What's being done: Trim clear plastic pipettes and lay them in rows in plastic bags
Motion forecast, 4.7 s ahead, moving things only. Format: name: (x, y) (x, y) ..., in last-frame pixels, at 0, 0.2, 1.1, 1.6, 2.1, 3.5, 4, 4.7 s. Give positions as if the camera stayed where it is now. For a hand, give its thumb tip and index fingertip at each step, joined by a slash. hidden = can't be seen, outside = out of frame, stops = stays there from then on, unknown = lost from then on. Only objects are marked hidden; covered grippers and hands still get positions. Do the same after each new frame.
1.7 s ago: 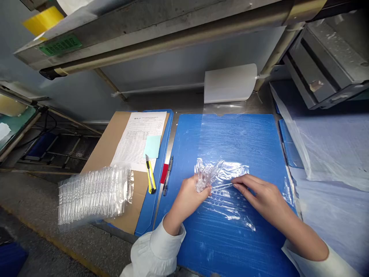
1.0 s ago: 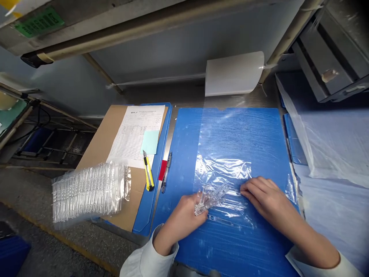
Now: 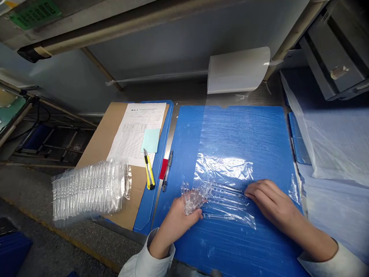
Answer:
bunch of clear plastic pipettes: (195, 199) (195, 199) (194, 170) (180, 160) (205, 173) (187, 160) (193, 163) (192, 158)
left hand: (199, 210)/(206, 201) (199, 210)/(206, 203) (209, 177)/(203, 173) (195, 163)/(191, 163) (210, 184)/(210, 180) (198, 159)/(196, 158) (202, 168)/(202, 166) (206, 160)/(203, 159)
right hand: (250, 197)/(244, 196) (247, 196)/(239, 192) (250, 192)/(243, 192) (250, 187)/(243, 184) (247, 178)/(241, 169) (248, 177)/(242, 174) (245, 178)/(242, 172) (242, 172)/(237, 171)

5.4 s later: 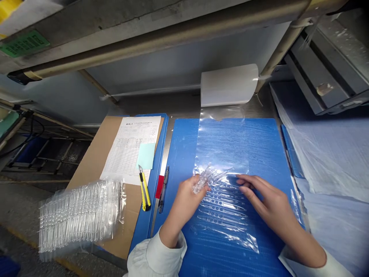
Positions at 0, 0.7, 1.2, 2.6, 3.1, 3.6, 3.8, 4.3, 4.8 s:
bunch of clear plastic pipettes: (202, 182) (195, 177) (191, 174) (202, 180) (176, 168) (207, 181) (177, 167) (200, 177) (170, 163)
left hand: (209, 187)/(211, 188) (202, 179)/(203, 178) (199, 177)/(199, 180) (220, 189)/(215, 191) (187, 168)/(185, 167) (219, 188)/(220, 194) (192, 164)/(194, 166) (209, 179)/(210, 182) (185, 159)/(186, 158)
right hand: (241, 187)/(236, 179) (238, 189)/(233, 189) (241, 186)/(238, 180) (234, 188)/(228, 188) (240, 176)/(236, 175) (239, 180)/(232, 180) (242, 179)/(236, 179) (238, 174)/(233, 163) (243, 170)/(240, 170)

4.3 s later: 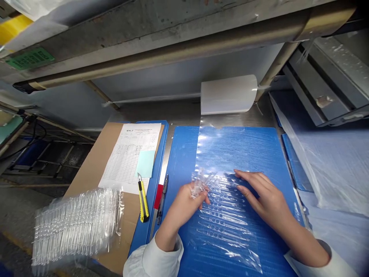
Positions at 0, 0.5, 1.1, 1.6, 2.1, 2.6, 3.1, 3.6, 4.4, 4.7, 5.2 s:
bunch of clear plastic pipettes: (199, 188) (169, 173) (212, 192) (190, 179) (181, 169) (193, 175) (190, 171) (202, 177) (199, 174) (200, 172) (182, 149)
clear plastic sheet with rows of pipettes: (224, 222) (223, 219) (224, 222) (225, 220) (223, 215) (223, 213) (223, 211) (224, 208) (224, 208) (223, 204) (223, 201)
left hand: (210, 191)/(210, 194) (184, 169)/(186, 168) (222, 198)/(223, 202) (207, 181)/(205, 181) (196, 165)/(197, 169) (203, 173)/(206, 179) (198, 168)/(202, 172) (215, 175)/(214, 187) (216, 176)/(218, 181) (206, 166)/(216, 159) (194, 144)/(199, 148)
right hand: (239, 186)/(233, 174) (244, 181)/(241, 181) (231, 185)/(227, 184) (241, 186)/(235, 186) (245, 178)/(240, 177) (242, 176)/(238, 168) (241, 180)/(234, 180) (237, 172)/(233, 167) (243, 174)/(235, 175) (240, 174)/(232, 176) (247, 165)/(244, 165)

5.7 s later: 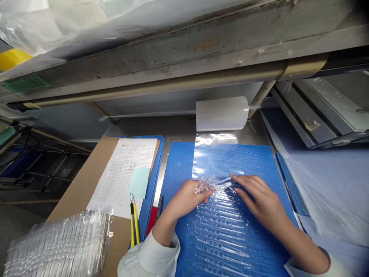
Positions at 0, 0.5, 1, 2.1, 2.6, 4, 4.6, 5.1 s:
bunch of clear plastic pipettes: (202, 187) (182, 174) (199, 193) (207, 187) (179, 167) (141, 222) (142, 241) outside
clear plastic sheet with rows of pipettes: (221, 232) (222, 229) (221, 229) (221, 229) (220, 222) (220, 233) stops
yellow utility knife: (134, 222) (134, 222) (134, 222) (134, 222) (134, 222) (134, 222) (133, 232) outside
left hand: (214, 191)/(213, 202) (195, 173)/(193, 176) (216, 196)/(221, 206) (216, 196)/(219, 200) (189, 166)/(188, 170) (140, 223)/(143, 217) (138, 248)/(139, 238) outside
right hand: (237, 189)/(231, 181) (239, 184)/(236, 184) (236, 192)/(227, 184) (232, 183)/(228, 182) (242, 175)/(238, 175) (225, 184)/(218, 167) (204, 200)/(210, 176) (214, 255)/(196, 254)

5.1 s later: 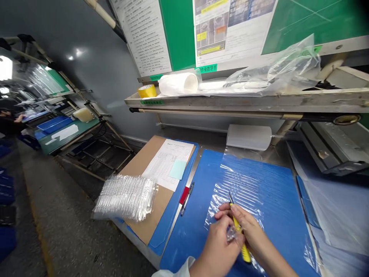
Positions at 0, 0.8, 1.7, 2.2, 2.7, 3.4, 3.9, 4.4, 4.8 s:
bunch of clear plastic pipettes: (232, 232) hidden hidden (192, 217) (206, 216) (158, 184) (160, 183) (213, 146) (219, 150)
clear plastic sheet with rows of pipettes: (238, 202) (238, 202) (238, 202) (229, 214) (230, 212) (180, 170) (178, 176) (174, 166) (174, 166)
yellow utility knife: (240, 233) (231, 164) (279, 189) (289, 194) (300, 200) stops
empty length of clear plastic film: hidden hidden (233, 153) (233, 153) (233, 153) (233, 153) (233, 153) (239, 150) (241, 152)
left hand: (238, 234)/(236, 233) (227, 182)/(232, 175) (214, 188)/(225, 179) (191, 217)/(199, 215) (219, 227)/(217, 217) (161, 186)/(163, 186) (157, 187)/(160, 187) (217, 150)/(215, 150) (227, 156)/(225, 157)
right hand: (234, 200)/(221, 206) (231, 165)/(234, 170) (271, 184)/(280, 193) (229, 178)/(233, 178) (244, 176)/(254, 178) (181, 148)/(182, 147) (163, 181)/(162, 169) (261, 145)/(256, 148) (252, 162)/(253, 165)

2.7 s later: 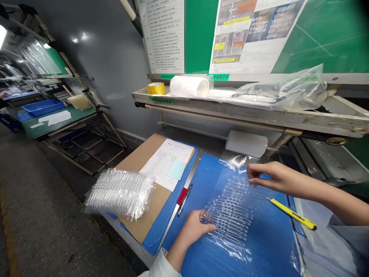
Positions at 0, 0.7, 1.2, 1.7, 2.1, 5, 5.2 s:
bunch of clear plastic pipettes: (204, 218) (158, 182) (160, 181) (214, 151) (219, 155) outside outside
clear plastic sheet with rows of pipettes: (232, 214) (180, 170) (178, 176) (174, 167) stops
empty length of clear plastic film: (235, 162) (235, 162) (235, 162) (240, 159) (241, 160) (238, 217) (238, 217)
left hand: (217, 228)/(214, 219) (161, 184)/(163, 184) (158, 185)/(160, 185) (218, 155)/(215, 155) (226, 161)/(224, 163) outside outside
right hand: (249, 181)/(258, 184) (183, 149)/(184, 148) (162, 179)/(162, 168) (259, 154)/(254, 157) (250, 170)/(250, 173) outside outside

